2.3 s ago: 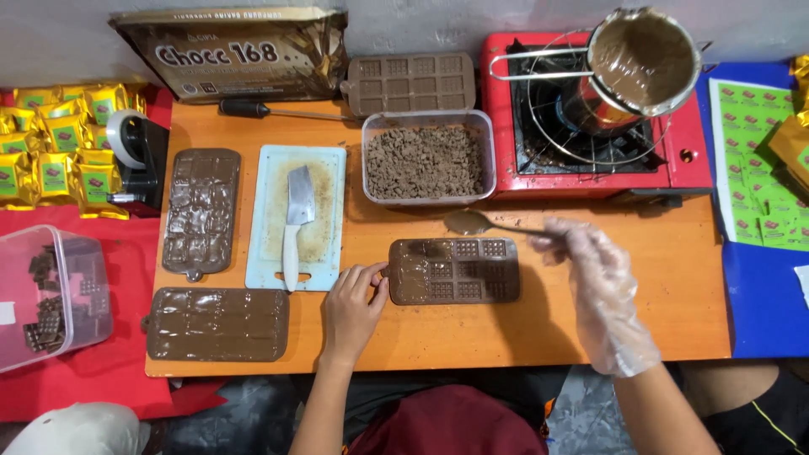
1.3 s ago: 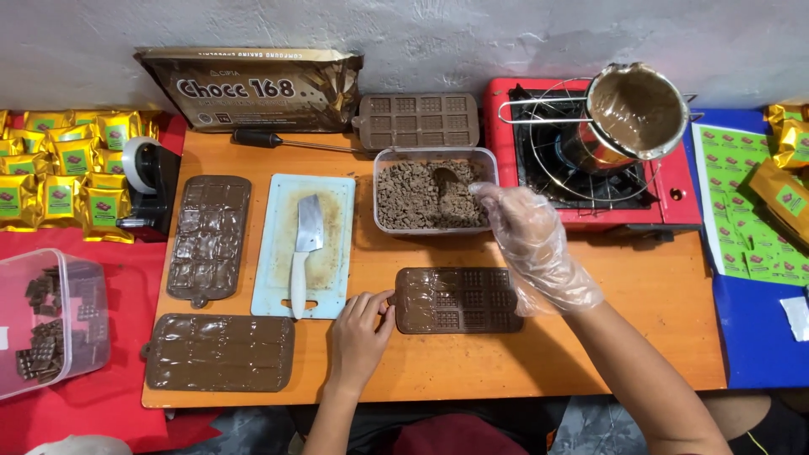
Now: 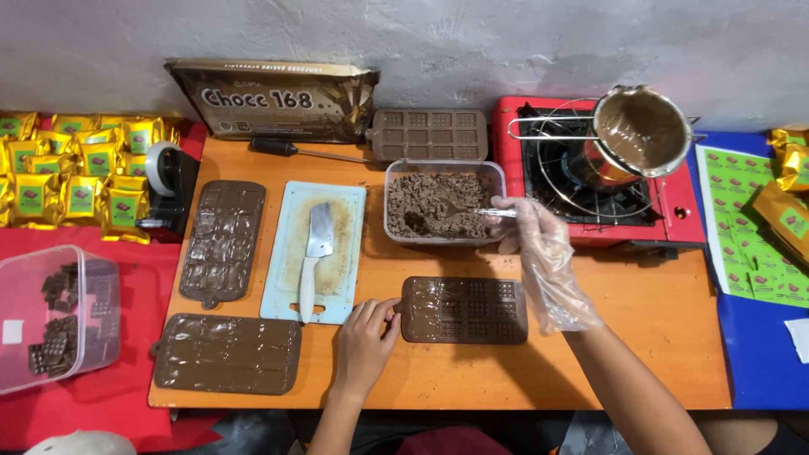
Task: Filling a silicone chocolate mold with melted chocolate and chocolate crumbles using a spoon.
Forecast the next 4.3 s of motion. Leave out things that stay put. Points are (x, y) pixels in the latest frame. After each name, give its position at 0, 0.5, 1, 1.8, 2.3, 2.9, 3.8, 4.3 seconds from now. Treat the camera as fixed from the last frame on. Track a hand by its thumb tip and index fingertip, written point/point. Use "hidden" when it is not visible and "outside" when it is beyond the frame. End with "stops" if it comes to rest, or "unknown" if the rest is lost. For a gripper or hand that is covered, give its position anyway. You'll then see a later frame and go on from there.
metal spoon: (478, 211) (626, 148) (677, 143) (684, 143) (681, 143) (686, 144) (696, 147) (691, 150)
right hand: (522, 202)/(498, 204) (717, 139)/(687, 141) (712, 152)/(691, 144) (724, 150)/(710, 149) (721, 148)/(709, 147) (723, 148)/(712, 138) (743, 152)/(730, 148) (734, 157)/(717, 144)

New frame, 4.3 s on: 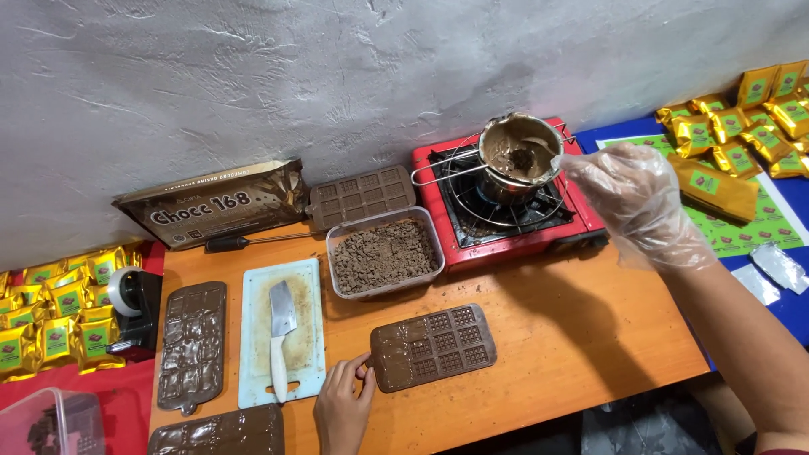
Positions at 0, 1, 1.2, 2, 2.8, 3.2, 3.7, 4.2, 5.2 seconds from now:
metal spoon: (546, 161) (544, 171) (563, 141) (548, 144) (545, 144) (555, 141) (541, 164) (535, 148) (527, 132)
right hand: (582, 157)/(558, 153) (564, 165)/(554, 161) (582, 129)/(573, 138) (565, 134)/(564, 130) (561, 131)/(556, 131) (583, 127)/(569, 126) (582, 142)/(566, 146) (568, 140)/(558, 140) (542, 112)/(539, 123)

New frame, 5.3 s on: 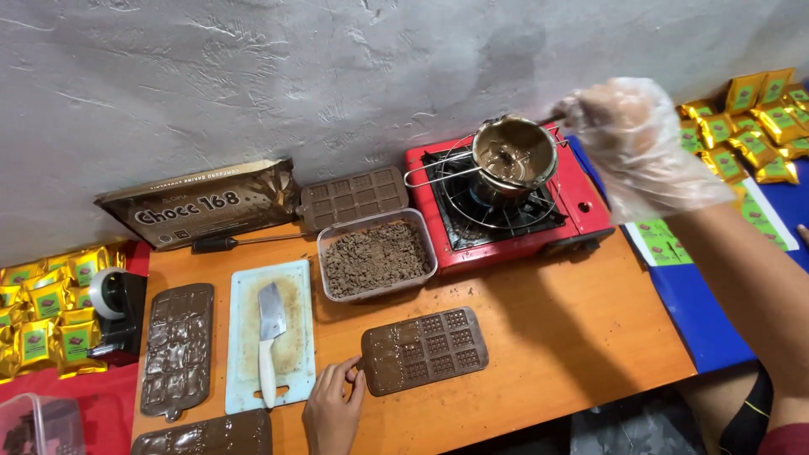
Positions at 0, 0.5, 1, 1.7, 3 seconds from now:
metal spoon: (537, 128) (540, 134) (522, 160) (548, 162) (543, 147)
right hand: (563, 94)/(566, 113) (567, 108)/(553, 118) (539, 154)/(530, 155) (573, 150)/(566, 148) (573, 128)/(576, 135)

